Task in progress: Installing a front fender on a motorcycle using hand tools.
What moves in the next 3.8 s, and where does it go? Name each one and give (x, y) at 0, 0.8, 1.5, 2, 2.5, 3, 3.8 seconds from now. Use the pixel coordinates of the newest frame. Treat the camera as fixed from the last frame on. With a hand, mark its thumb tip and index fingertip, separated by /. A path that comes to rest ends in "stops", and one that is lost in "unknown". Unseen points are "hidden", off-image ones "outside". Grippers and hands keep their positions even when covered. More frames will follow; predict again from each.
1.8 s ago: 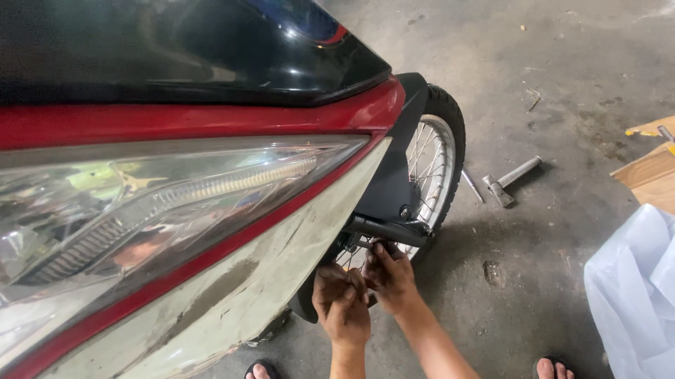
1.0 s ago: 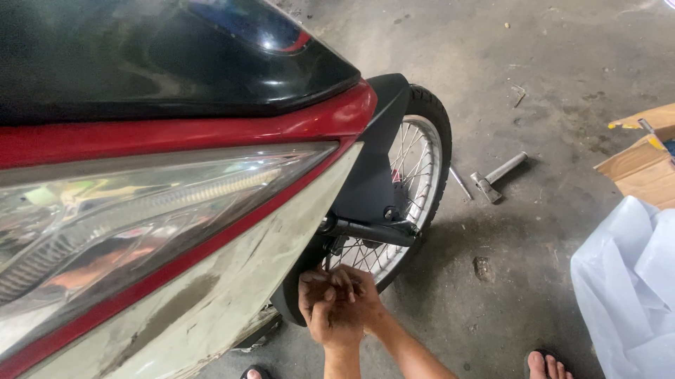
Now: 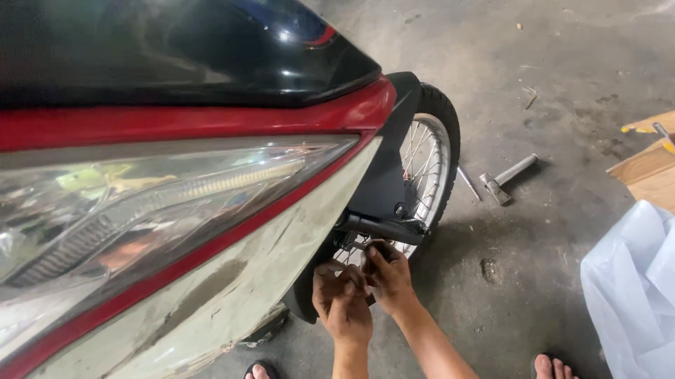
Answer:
small metal socket wrench: (353, 260) (344, 259) (338, 261) (351, 258) (355, 256) (340, 261) (358, 251)
left hand: (346, 288)/(343, 271) (344, 289)/(340, 271) (342, 282)/(336, 270) (344, 282)/(337, 272) (345, 286)/(338, 273) (344, 287)/(334, 264) (354, 283)/(340, 256)
right hand: (367, 250)/(363, 254) (344, 274)/(339, 269) (345, 274)/(338, 270) (361, 255)/(360, 255) (381, 236)/(379, 234) (350, 274)/(346, 274) (376, 243)/(373, 245)

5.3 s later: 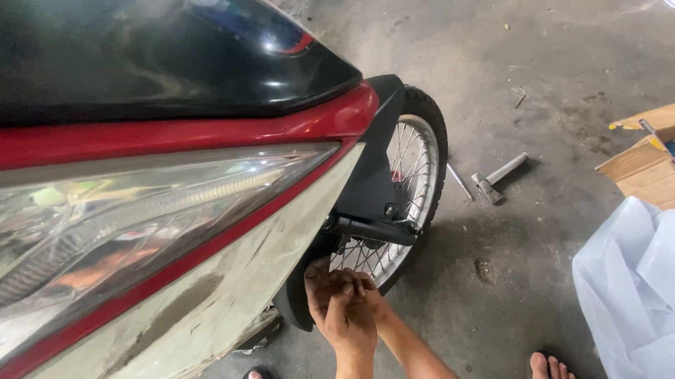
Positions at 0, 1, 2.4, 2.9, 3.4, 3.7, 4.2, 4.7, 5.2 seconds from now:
small metal socket wrench: (335, 272) (337, 265) (333, 262) (331, 266) (342, 266) (345, 264) (353, 254) (373, 261) hidden
left hand: (349, 289)/(328, 256) (351, 293)/(325, 261) (349, 292)/(333, 267) (345, 297)/(329, 270) (345, 298)/(330, 272) (342, 299)/(332, 278) (348, 269)/(343, 256) (382, 240)/(375, 231) (372, 232)/(370, 225)
right hand: (338, 294)/(342, 288) (349, 281)/(341, 272) (345, 277)/(334, 278) (338, 287)/(333, 278) (357, 283)/(346, 275) (357, 259)/(349, 256) (372, 256)/(371, 256) (378, 258)/(375, 258) (395, 257)/(413, 232)

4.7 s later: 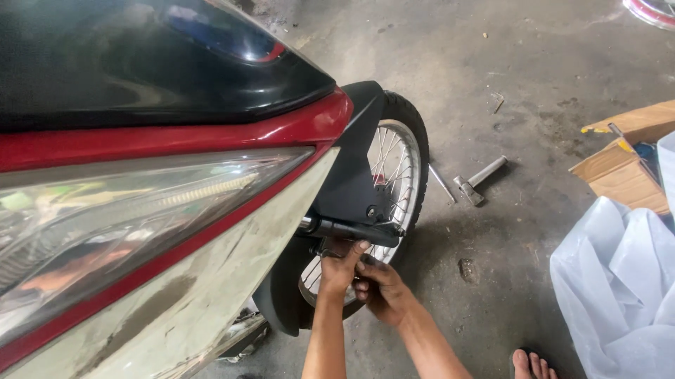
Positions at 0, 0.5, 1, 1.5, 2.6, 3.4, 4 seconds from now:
small metal socket wrench: (356, 263) hidden hidden hidden hidden hidden (347, 252)
left hand: (366, 243)/(359, 234) (358, 235)/(356, 229) (364, 237)/(360, 224) (361, 247)/(355, 233) (349, 240)/(346, 235) (356, 242)/(350, 244) (339, 261)/(336, 253)
right hand: (361, 260)/(359, 260) (377, 259)/(395, 235) (357, 253)/(369, 212) (362, 251)/(371, 218) (361, 238)/(371, 218) (365, 248)/(355, 245) (361, 256)/(349, 253)

